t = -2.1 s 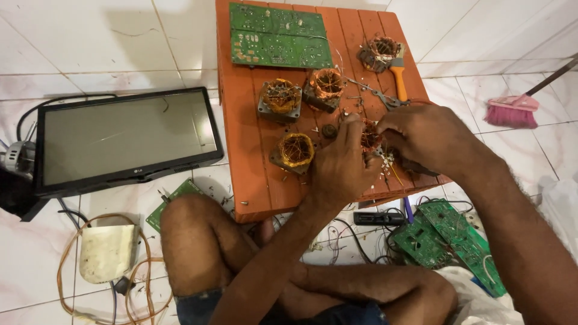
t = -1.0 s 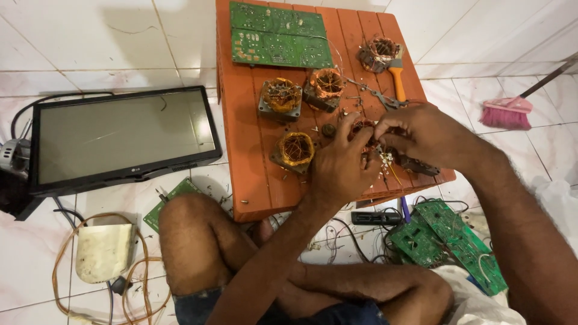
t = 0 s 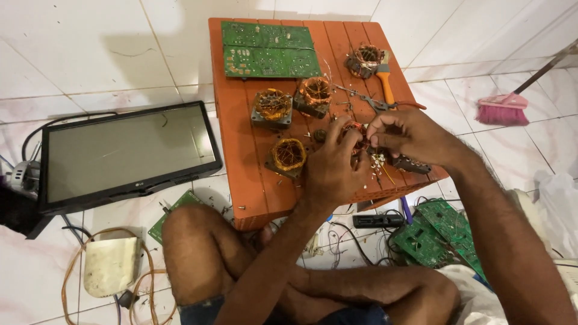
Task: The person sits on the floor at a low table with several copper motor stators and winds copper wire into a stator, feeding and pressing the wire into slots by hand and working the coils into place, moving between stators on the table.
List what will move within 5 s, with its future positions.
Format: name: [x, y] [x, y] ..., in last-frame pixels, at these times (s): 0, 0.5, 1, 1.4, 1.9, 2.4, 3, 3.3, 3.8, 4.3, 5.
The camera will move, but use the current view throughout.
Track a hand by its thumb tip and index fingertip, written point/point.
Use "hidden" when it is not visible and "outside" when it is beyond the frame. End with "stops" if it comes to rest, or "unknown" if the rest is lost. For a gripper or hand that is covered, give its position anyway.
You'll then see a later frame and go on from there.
copper-wound motor stator with white connector: [357, 142] [359, 143] [359, 143] [358, 144] [357, 142] [358, 143] [359, 141] [358, 142] [358, 141] [362, 138] [366, 149]
left hand: [360, 154]/[361, 140] [362, 153]/[363, 141] [363, 149]/[366, 141] [361, 150]/[362, 141] [359, 151]/[357, 138] [361, 150]/[361, 140] [355, 143]/[362, 141] [359, 146]/[364, 146] [363, 147]/[356, 150] [369, 137]/[360, 138] [364, 148]/[361, 143]
right hand: [372, 142]/[370, 140] [374, 148]/[372, 142] [375, 147]/[372, 140] [378, 145]/[375, 137] [377, 142]/[374, 132] [378, 140]/[375, 132] [377, 143]/[376, 136] [375, 141]/[376, 138] [373, 143]/[375, 138] [375, 141]/[376, 138] [381, 153]/[375, 150]

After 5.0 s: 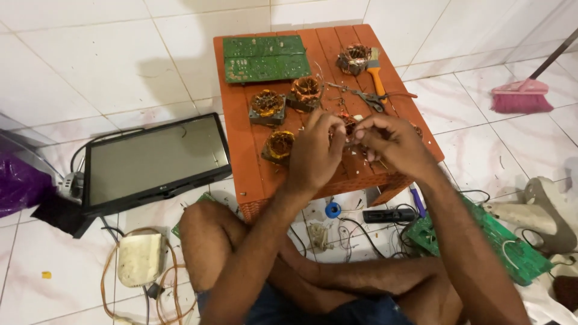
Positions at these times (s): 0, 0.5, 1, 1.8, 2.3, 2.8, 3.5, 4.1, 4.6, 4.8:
left hand: [343, 130]/[341, 127] [352, 145]/[332, 112] [351, 141]/[336, 116] [351, 128]/[348, 128] [349, 130]/[348, 131] [335, 127]/[337, 128] [330, 124]/[333, 125] [329, 125]/[333, 128] [332, 124]/[335, 128] [336, 124]/[337, 129]
right hand: [363, 136]/[357, 133] [350, 117]/[347, 120] [328, 102]/[328, 108] [369, 185]/[369, 172] unknown

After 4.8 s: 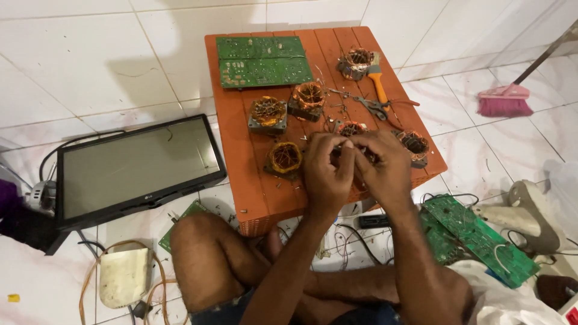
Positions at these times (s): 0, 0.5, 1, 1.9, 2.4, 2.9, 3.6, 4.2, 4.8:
left hand: [347, 139]/[348, 144] [345, 144]/[341, 124] [350, 142]/[350, 133] [347, 134]/[343, 138] [348, 129]/[345, 137] [349, 141]/[343, 144] [348, 143]/[354, 138] [358, 140]/[352, 142] [350, 144]/[350, 143]
right hand: [347, 148]/[347, 140] [360, 155]/[356, 157] [361, 155]/[359, 158] [364, 154]/[361, 155] [365, 154]/[361, 158] [364, 155]/[360, 158] [364, 161]/[361, 164] [364, 160]/[360, 165] [374, 154]/[368, 159]

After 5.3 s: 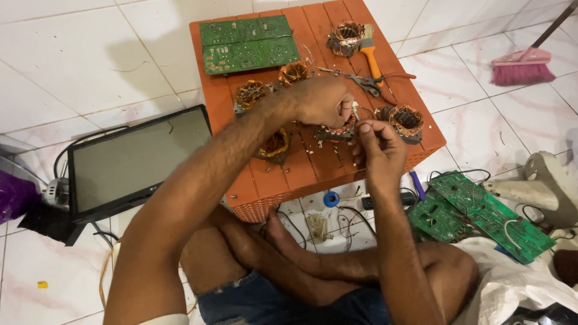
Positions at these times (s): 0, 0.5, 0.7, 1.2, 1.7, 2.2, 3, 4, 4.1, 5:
left hand: [338, 123]/[339, 124] [343, 107]/[345, 106] [344, 107]/[350, 103] [336, 107]/[341, 110] [345, 107]/[347, 109] [344, 112]/[345, 113] [345, 112]/[345, 112] [340, 111]/[337, 111] [343, 114]/[337, 111] [340, 113]/[336, 103]
right hand: [366, 127]/[361, 129] [370, 127]/[359, 131] [365, 122]/[358, 121] [357, 122]/[357, 129] [360, 122]/[358, 122] [355, 117]/[358, 117] [351, 118]/[346, 117] [348, 153]/[343, 151] [347, 155]/[342, 150] [331, 151]/[331, 148]

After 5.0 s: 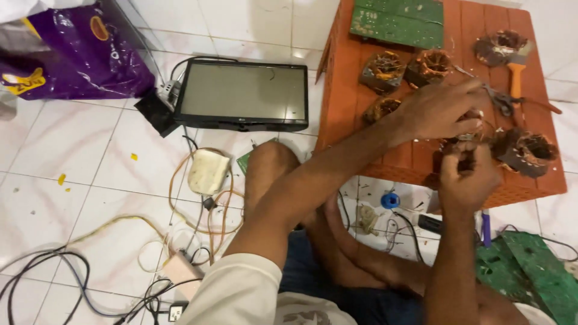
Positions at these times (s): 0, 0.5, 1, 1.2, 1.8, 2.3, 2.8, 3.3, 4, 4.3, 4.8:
copper-wound motor stator with white connector: [461, 134] [466, 126] [471, 120] [475, 130] [479, 131] [474, 129] [472, 126] [467, 126] [462, 130] [464, 131] [472, 130]
left hand: [479, 119]/[479, 108] [483, 121]/[481, 108] [480, 125]/[471, 113] [486, 128]/[477, 116] [479, 113]/[487, 110] [468, 112]/[479, 104] [469, 110]/[470, 109] [467, 107]/[456, 112] [467, 114]/[450, 117] [467, 117]/[450, 118] [476, 110]/[459, 112]
right hand: [457, 153]/[459, 149] [455, 176]/[454, 171] unknown

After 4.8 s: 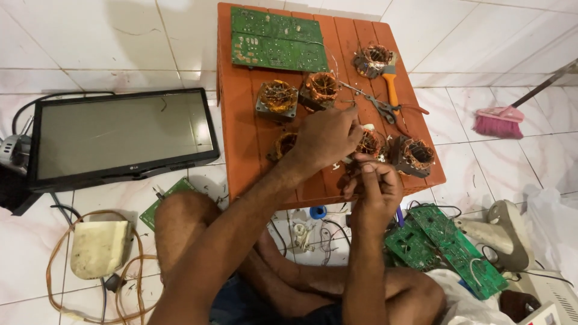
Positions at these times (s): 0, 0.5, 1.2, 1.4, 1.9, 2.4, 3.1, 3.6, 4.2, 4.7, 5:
copper-wound motor stator with white connector: [363, 146] [371, 148] [374, 148] [374, 147] [373, 144] [374, 143] [374, 145] [372, 143] [373, 149] [373, 146] [371, 143]
left hand: [362, 126]/[349, 128] [366, 134]/[370, 138] [370, 141]/[370, 140] [375, 143]/[373, 142] [373, 147]/[375, 145] [367, 144]/[371, 141] [366, 142]/[378, 133] [380, 153]/[376, 146] [367, 151]/[359, 147] [368, 146]/[359, 147] [372, 150]/[368, 145]
right hand: [369, 165]/[366, 168] [380, 169]/[377, 171] [382, 168]/[378, 169] [380, 169]/[376, 168] [383, 166]/[380, 167] [388, 158]/[386, 160] [386, 150]/[383, 153] [387, 148]/[384, 150] [393, 151]/[392, 149] [383, 152]/[382, 148] [380, 152]/[379, 148]

